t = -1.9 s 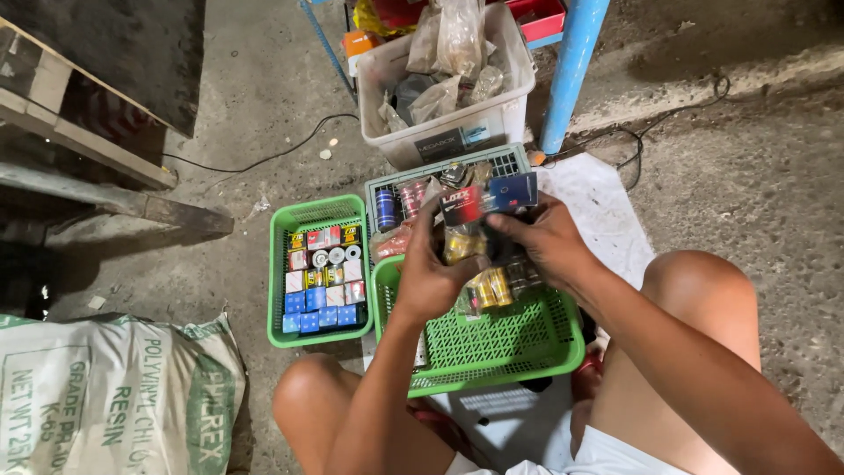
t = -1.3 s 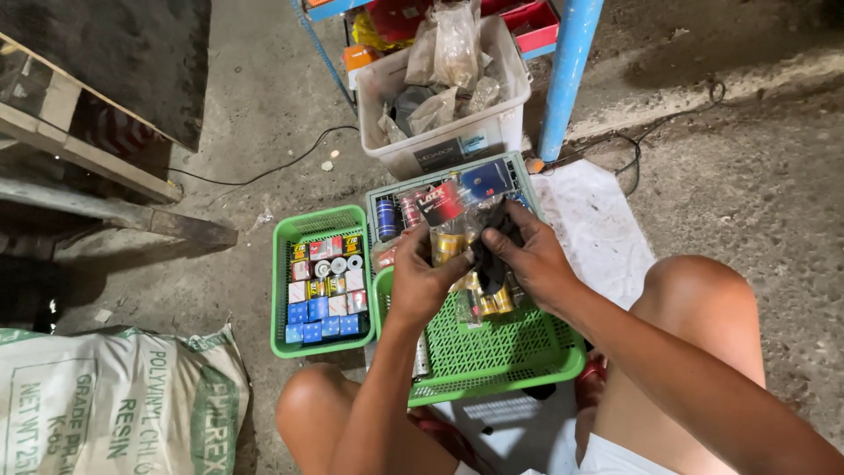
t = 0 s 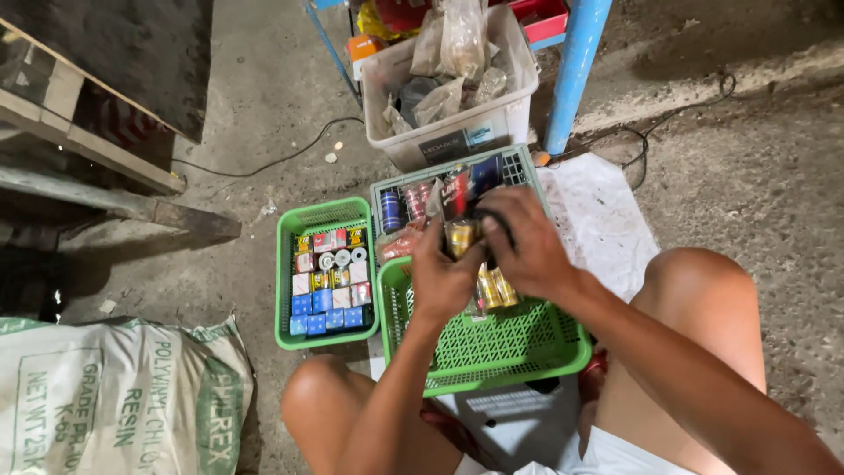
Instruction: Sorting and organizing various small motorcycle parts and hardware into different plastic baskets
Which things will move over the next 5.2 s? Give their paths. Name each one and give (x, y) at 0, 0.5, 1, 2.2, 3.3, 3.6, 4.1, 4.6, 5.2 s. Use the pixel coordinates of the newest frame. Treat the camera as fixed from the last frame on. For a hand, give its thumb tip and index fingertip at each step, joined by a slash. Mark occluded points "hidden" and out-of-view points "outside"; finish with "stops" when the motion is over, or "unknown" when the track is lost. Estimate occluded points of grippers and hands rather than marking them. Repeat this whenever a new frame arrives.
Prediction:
packet of gold cylindrical parts with red and blue header card: (462, 224) (462, 225) (451, 214) (457, 242) (405, 203) (402, 192) (412, 194) (438, 215) (456, 214)
black cloth rag: (493, 227) (491, 223) (510, 224) (488, 243) (455, 209) (452, 219) (455, 225) (470, 251) (505, 257)
left hand: (484, 250)/(477, 217) (481, 249)/(469, 219) (467, 242)/(446, 215) (414, 228)/(461, 219) (390, 212)/(417, 207) (405, 198)/(425, 197) (397, 202)/(437, 191) (429, 210)/(445, 202) (462, 212)/(463, 230)
right hand: (486, 218)/(476, 207) (490, 216)/(484, 203) (523, 207)/(508, 214) (481, 239)/(471, 224) (443, 285)/(426, 243) (442, 276)/(424, 234) (448, 270)/(432, 239) (461, 234)/(474, 187) (504, 192)/(496, 230)

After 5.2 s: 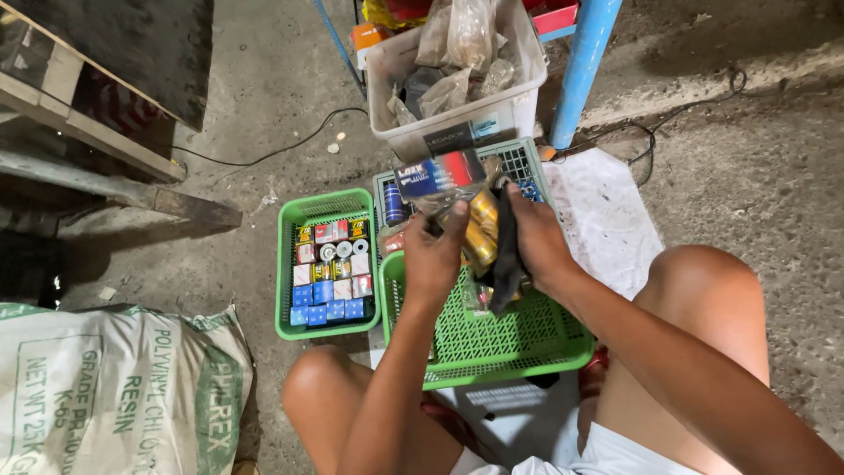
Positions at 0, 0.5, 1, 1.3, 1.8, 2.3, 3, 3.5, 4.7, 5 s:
packet of gold cylindrical parts with red and blue header card: (459, 206) (460, 198) (470, 215) (479, 233) (459, 239) (446, 205) (455, 281) (459, 280) stops
black cloth rag: (506, 251) (506, 239) (511, 213) (525, 201) (508, 230) (513, 262) (569, 186) (552, 183) (537, 170) (536, 173)
left hand: (465, 204)/(466, 222) (359, 217)/(377, 180) (484, 218)/(479, 227) (484, 233)/(478, 242) (451, 265)/(452, 228) (453, 210)/(453, 212) (446, 279)/(433, 279) (453, 274)/(446, 279) (440, 227)/(436, 223) (430, 203)/(432, 203)
right hand: (508, 184)/(499, 223) (514, 168)/(504, 194) (518, 181)/(504, 212) (533, 172)/(520, 199) (476, 258)/(488, 237) (479, 203)/(492, 223) (572, 144)/(562, 148) (559, 154)/(546, 145) (543, 162)/(538, 152) (544, 162)/(536, 153)

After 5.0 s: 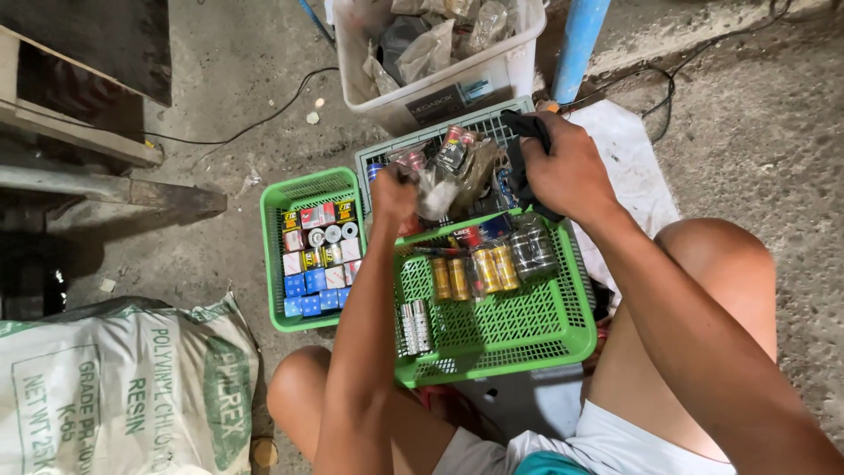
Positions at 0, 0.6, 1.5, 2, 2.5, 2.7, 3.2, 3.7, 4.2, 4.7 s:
black cloth rag: (524, 152) (493, 222) (499, 212) (477, 234) (499, 224) (483, 215) (497, 226) (503, 211) (500, 197) (502, 205)
small dusty translucent plastic bag of parts: (434, 191) (434, 201) (430, 211) (405, 214) (426, 239) (449, 264) (444, 250) (455, 252) (475, 251) (464, 253)
left hand: (417, 180)/(419, 180) (401, 165)/(400, 166) (474, 241)/(422, 185) (378, 210)/(406, 198) (409, 219)/(418, 199) (424, 215)/(445, 203) (472, 254)/(450, 185) (468, 245)/(439, 188) (471, 241)/(460, 225) (447, 230)/(435, 217)
right hand: (531, 140)/(524, 128) (465, 190)/(466, 198) (466, 222)/(469, 189) (475, 238)/(454, 224) (467, 226)/(476, 182) (458, 230)/(460, 200) (473, 209)/(467, 190) (471, 208)/(468, 183) (488, 200)/(474, 181) (489, 206)/(475, 180)

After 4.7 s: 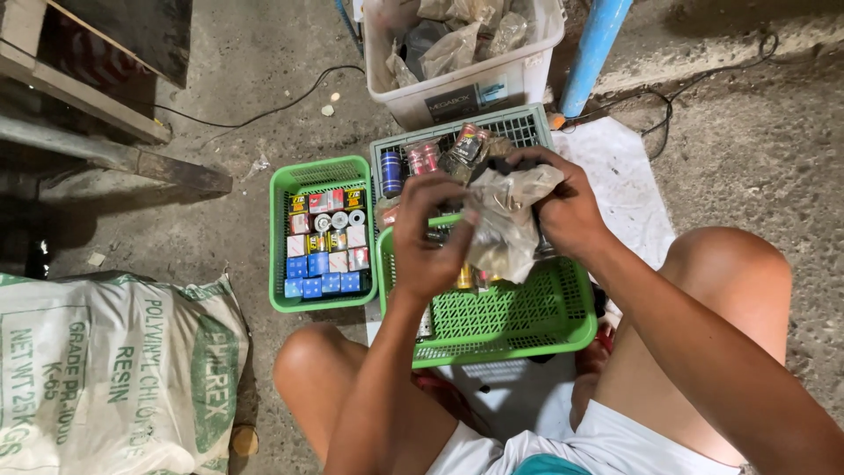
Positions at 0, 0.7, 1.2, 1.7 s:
black cloth rag: (530, 191) (534, 202) (522, 215) (484, 231)
small dusty translucent plastic bag of parts: (505, 222) (497, 223) (478, 212) (442, 228)
left hand: (479, 207)/(469, 194) (475, 206)/(471, 208) (450, 191)/(448, 183) (439, 231)/(441, 218)
right hand: (517, 192)/(506, 164) (528, 199)/(498, 176) (519, 192)/(500, 167) (455, 211)/(462, 201)

